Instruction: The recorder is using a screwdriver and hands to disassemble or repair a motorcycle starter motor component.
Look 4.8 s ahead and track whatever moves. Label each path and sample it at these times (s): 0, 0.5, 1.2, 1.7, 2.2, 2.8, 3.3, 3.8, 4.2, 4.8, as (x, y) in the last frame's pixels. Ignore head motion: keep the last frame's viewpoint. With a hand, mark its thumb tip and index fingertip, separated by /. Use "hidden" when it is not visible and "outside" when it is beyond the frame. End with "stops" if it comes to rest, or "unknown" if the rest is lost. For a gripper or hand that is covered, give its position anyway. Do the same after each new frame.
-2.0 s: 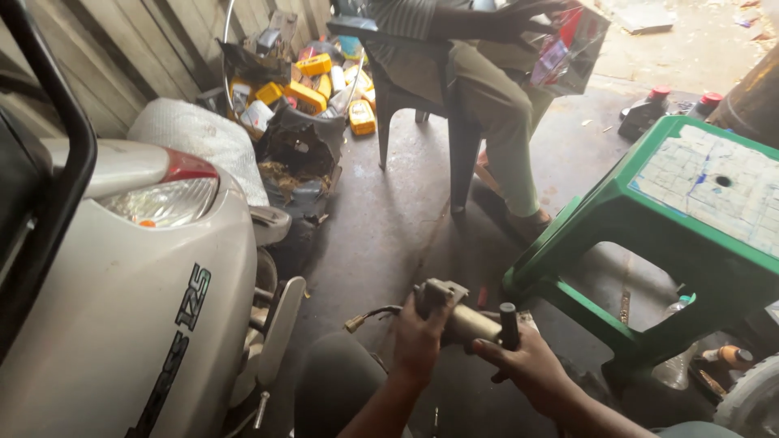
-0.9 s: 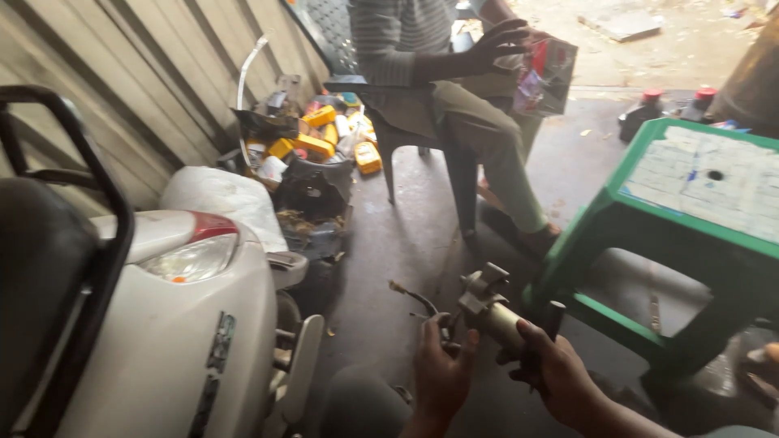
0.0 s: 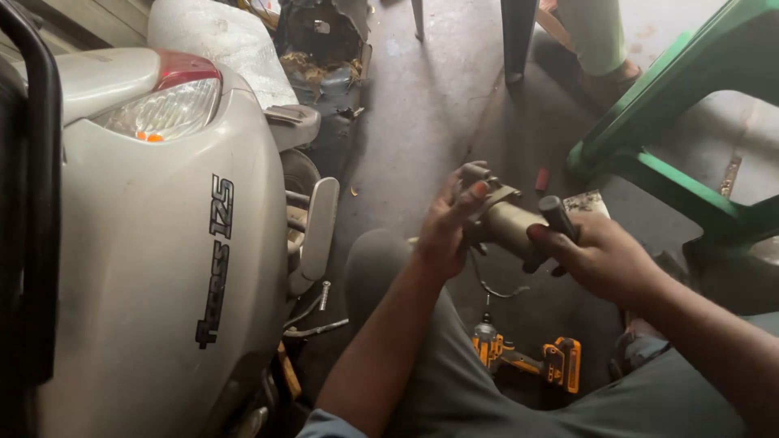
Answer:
metal starter motor: (504, 217) (432, 201) (467, 203) (466, 200) (465, 200) (465, 199) (465, 200) (465, 201) (471, 211) (468, 207)
dark-handled screwdriver: (559, 223) (600, 218) (513, 239) (511, 236) (508, 240) (507, 239) (507, 241) (505, 241) (510, 256) (503, 258)
left hand: (477, 185)/(482, 164) (398, 181)/(389, 157) (446, 183)/(437, 161) (446, 182)/(435, 161) (447, 184)/(433, 161) (443, 184)/(431, 160) (443, 186)/(430, 161) (445, 187)/(431, 163) (461, 201)/(446, 170) (454, 197)/(441, 169)
right hand: (534, 231)/(533, 251) (600, 222)/(603, 207) (531, 256)/(526, 226) (527, 252)/(522, 223) (524, 260)/(519, 228) (524, 263)/(520, 230) (523, 264)/(518, 231) (520, 265)/(516, 229) (511, 274)/(526, 263) (503, 274)/(528, 271)

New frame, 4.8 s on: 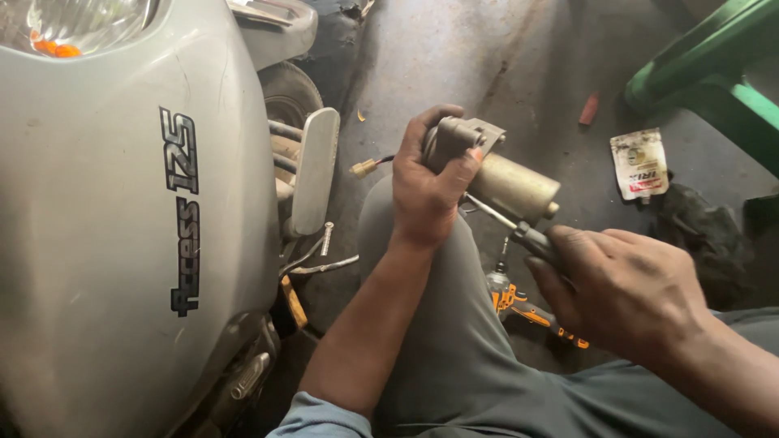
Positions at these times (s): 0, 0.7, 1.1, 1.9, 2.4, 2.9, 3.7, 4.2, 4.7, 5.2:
metal starter motor: (493, 169) (496, 172) (498, 171) (491, 166) (500, 163) (501, 163) (465, 150) (484, 168) (493, 174) (500, 175)
dark-handled screwdriver: (536, 241) (536, 239) (536, 240) (535, 235) (536, 239) (535, 240) (593, 250) (593, 233) (574, 238) (570, 241)
left hand: (475, 155)/(458, 113) (482, 153)/(467, 112) (481, 156)/(466, 112) (476, 156)/(457, 111) (483, 160)/(467, 111) (487, 161)/(468, 112) (417, 129)/(423, 114) (446, 137)/(451, 128) (458, 142)/(456, 126) (468, 142)/(462, 119)
right hand: (533, 262)/(568, 262) (536, 263)/(554, 245) (534, 261)/(549, 238) (529, 257)/(553, 247) (520, 255)/(558, 255) (519, 255)/(551, 255) (597, 288)/(604, 240) (592, 251)/(597, 215) (579, 261)/(587, 225) (577, 265)/(585, 228)

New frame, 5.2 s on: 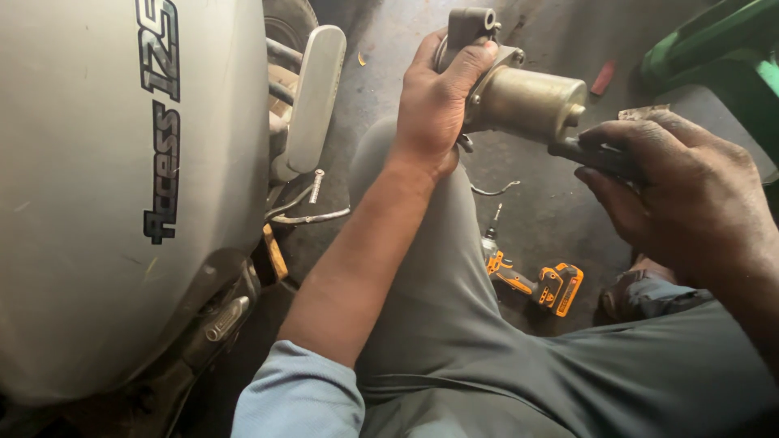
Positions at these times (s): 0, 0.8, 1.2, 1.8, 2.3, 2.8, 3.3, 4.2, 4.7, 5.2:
metal starter motor: (512, 92) (514, 93) (514, 92) (513, 97) (517, 102) (524, 109) (526, 109) (526, 107) (535, 120) (535, 124)
dark-handled screwdriver: (578, 152) (573, 156) (574, 158) (564, 162) (560, 170) (560, 179) (557, 181) (564, 180) (566, 196) (569, 203)
left hand: (486, 47)/(481, 29) (486, 47)/(479, 28) (487, 49)/(481, 27) (495, 57)/(481, 33) (508, 57)/(489, 35) (518, 62)/(501, 39) (522, 64)/(507, 41) (515, 67)/(502, 39) (531, 78)/(523, 65) (531, 83)/(522, 69)
right hand: (582, 178)/(597, 136) (576, 180)/(597, 136) (579, 178)/(599, 135) (566, 180)/(580, 144) (550, 184)/(578, 165) (557, 193)/(573, 169) (546, 190)/(571, 186) (563, 200)/(579, 185) (554, 207)/(575, 206) (553, 210)/(573, 209)

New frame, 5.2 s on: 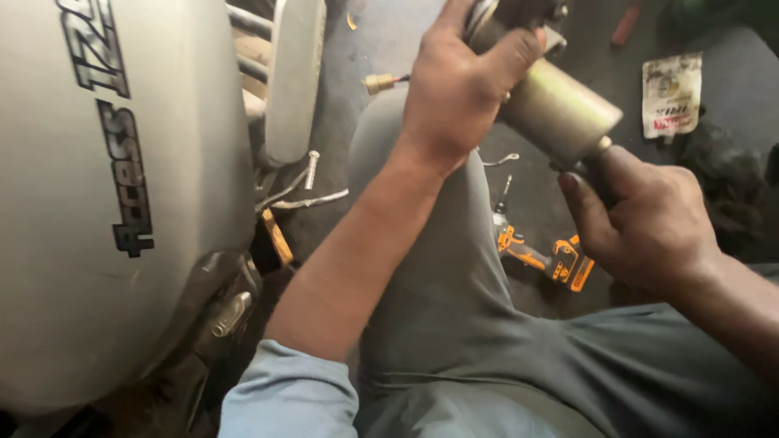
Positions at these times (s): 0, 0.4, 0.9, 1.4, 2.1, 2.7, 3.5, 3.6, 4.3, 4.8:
metal starter motor: (545, 85) (535, 101) (511, 99) (518, 107) (516, 106) (507, 113) (485, 136) (496, 136) (494, 147) (507, 144)
dark-handled screwdriver: (584, 172) (591, 166) (643, 117) (632, 124) (618, 124) (611, 126) (572, 153) (562, 152) (566, 168) (578, 162)
left hand: (541, 36)/(528, 19) (517, 58)/(506, 21) (483, 66)/(482, 5) (495, 82)/(492, 18) (500, 87)/(488, 23) (487, 89)/(481, 33) (471, 123)/(457, 71) (481, 119)/(468, 67) (485, 117)/(475, 70) (495, 123)/(486, 72)
right hand: (566, 180)/(589, 178) (576, 176)/(602, 171) (652, 147)/(645, 105) (629, 151)/(622, 109) (615, 147)/(619, 102) (605, 155)/(613, 99) (592, 176)/(591, 130) (581, 180)/(578, 129) (564, 187)/(566, 131) (568, 179)/(567, 141)

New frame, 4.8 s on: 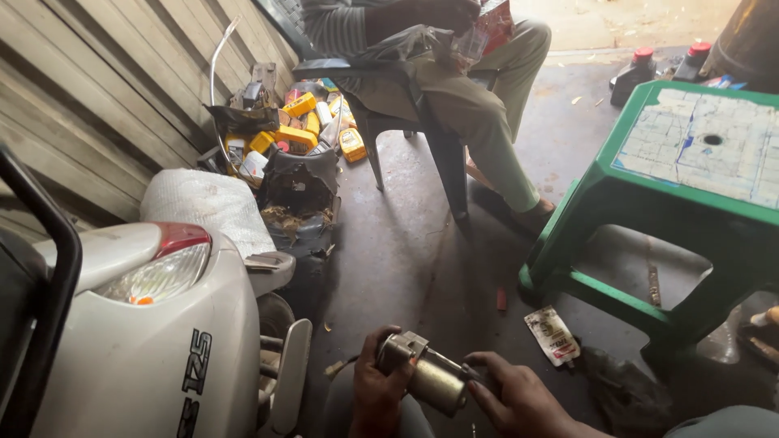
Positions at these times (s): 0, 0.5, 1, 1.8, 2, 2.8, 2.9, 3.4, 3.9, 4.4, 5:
metal starter motor: (425, 371) (427, 371) (427, 371) (421, 370) (422, 369) (421, 370) (421, 370) (421, 368) (419, 372) (423, 354) (421, 369)
dark-handled screwdriver: (475, 374) (476, 372) (472, 374) (467, 373) (468, 371) (467, 369) (467, 369) (470, 371) (466, 372) (465, 362) (466, 371)
right hand: (471, 387)/(465, 360) (480, 385)/(478, 366) (481, 387)/(469, 364) (473, 388)/(468, 366) (473, 387)/(470, 366) (466, 383)/(463, 364) (467, 383)/(464, 366) (470, 386)/(465, 371) (470, 389)/(459, 369) (464, 368)/(460, 352) (473, 383)/(466, 371)

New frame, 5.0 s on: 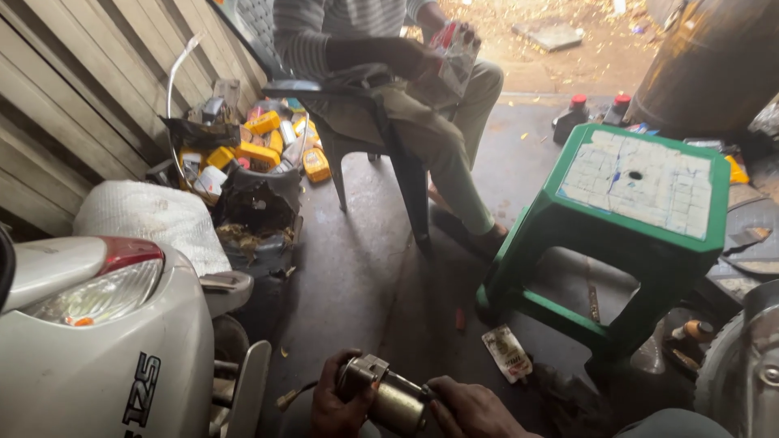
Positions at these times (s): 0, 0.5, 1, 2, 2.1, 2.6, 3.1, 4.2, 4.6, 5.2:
metal starter motor: (385, 392) (383, 403) (376, 395) (381, 403) (383, 400) (380, 397) (382, 394) (383, 396) (384, 395) (383, 413)
dark-handled screwdriver: (430, 392) (435, 408) (428, 397) (432, 404) (435, 403) (434, 407) (436, 412) (433, 414) (435, 418) (432, 427)
left hand: (373, 386)/(359, 355) (371, 395)/(359, 362) (364, 389)/(352, 356) (367, 395)/(353, 360) (368, 395)/(351, 360) (370, 394)/(352, 357) (368, 394)/(352, 357) (368, 394)/(350, 359) (370, 393)/(354, 359) (371, 410)/(356, 370)
right hand: (436, 404)/(430, 391) (434, 418)/(427, 396) (435, 405)/(426, 383) (433, 416)/(433, 396) (434, 417)/(432, 394) (429, 422)/(431, 395) (434, 425)/(434, 413) (436, 430)/(428, 397) (431, 429)/(421, 413) (431, 431)/(415, 429)

